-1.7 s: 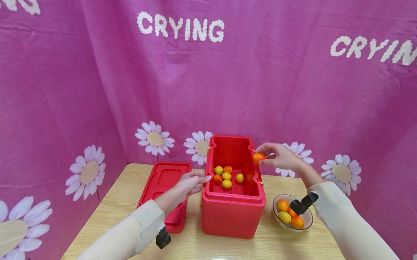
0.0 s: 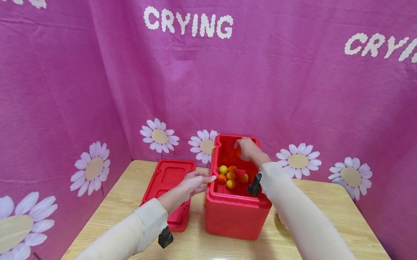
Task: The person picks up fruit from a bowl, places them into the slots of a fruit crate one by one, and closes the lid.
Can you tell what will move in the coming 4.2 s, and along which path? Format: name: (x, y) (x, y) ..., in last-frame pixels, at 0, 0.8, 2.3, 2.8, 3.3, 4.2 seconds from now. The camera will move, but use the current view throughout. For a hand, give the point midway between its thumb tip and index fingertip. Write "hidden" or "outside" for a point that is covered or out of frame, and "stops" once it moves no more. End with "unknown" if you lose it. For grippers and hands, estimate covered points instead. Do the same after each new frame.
small orange fruit: (239, 153) (244, 171) stops
round orange: (304, 227) (304, 227) (304, 227) (303, 226) (301, 226) (302, 214)
right hand: (239, 152) (247, 148) (289, 204) (297, 217) (298, 221) (298, 208)

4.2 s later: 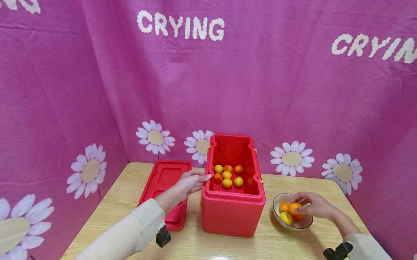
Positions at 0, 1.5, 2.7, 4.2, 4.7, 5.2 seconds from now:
round orange: (295, 209) (285, 179) (250, 155) (223, 170) (219, 186) (219, 186)
right hand: (292, 204) (283, 176) (250, 152) (223, 167) (220, 162) (224, 162)

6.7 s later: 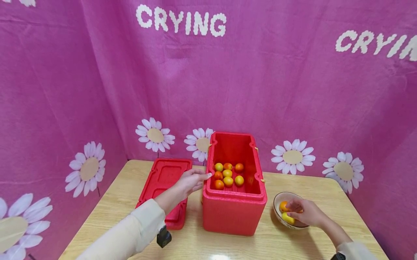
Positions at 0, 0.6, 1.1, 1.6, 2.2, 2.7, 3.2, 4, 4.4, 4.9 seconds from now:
yellow lemon: (288, 217) (287, 216) (286, 217) (289, 212) (287, 205) (284, 198) (280, 189) (272, 170) (266, 163) (255, 149)
right hand: (285, 208) (282, 212) (282, 213) (283, 207) (282, 199) (279, 193) (277, 184) (269, 167) (263, 159) (252, 147)

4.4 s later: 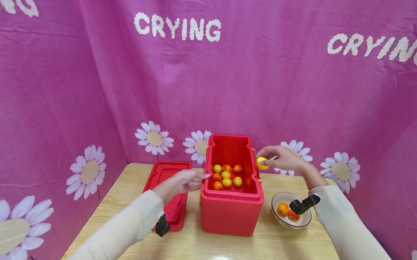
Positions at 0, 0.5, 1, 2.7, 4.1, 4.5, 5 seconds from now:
yellow lemon: (263, 163) (251, 149) (239, 146) (237, 173) stops
right hand: (259, 160) (248, 147) (238, 142) (243, 151) (278, 201) (285, 209) (287, 214)

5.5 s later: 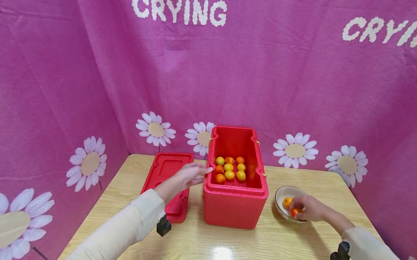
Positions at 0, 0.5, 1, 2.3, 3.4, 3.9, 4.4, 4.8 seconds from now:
red-orange peach: (296, 212) (297, 211) (298, 210) (296, 190) (277, 172) (267, 165) (257, 159) (249, 155)
right hand: (291, 210) (293, 209) (295, 208) (291, 188) (274, 169) (265, 162) (256, 156) (249, 151)

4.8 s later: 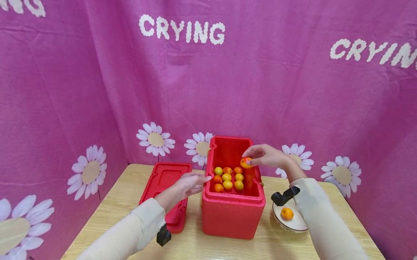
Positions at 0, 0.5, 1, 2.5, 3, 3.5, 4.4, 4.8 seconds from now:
red-orange peach: (246, 162) (235, 155) (228, 160) hidden hidden hidden hidden hidden
right hand: (246, 159) (237, 152) (230, 156) (242, 163) (264, 173) (279, 196) (284, 209) (285, 209)

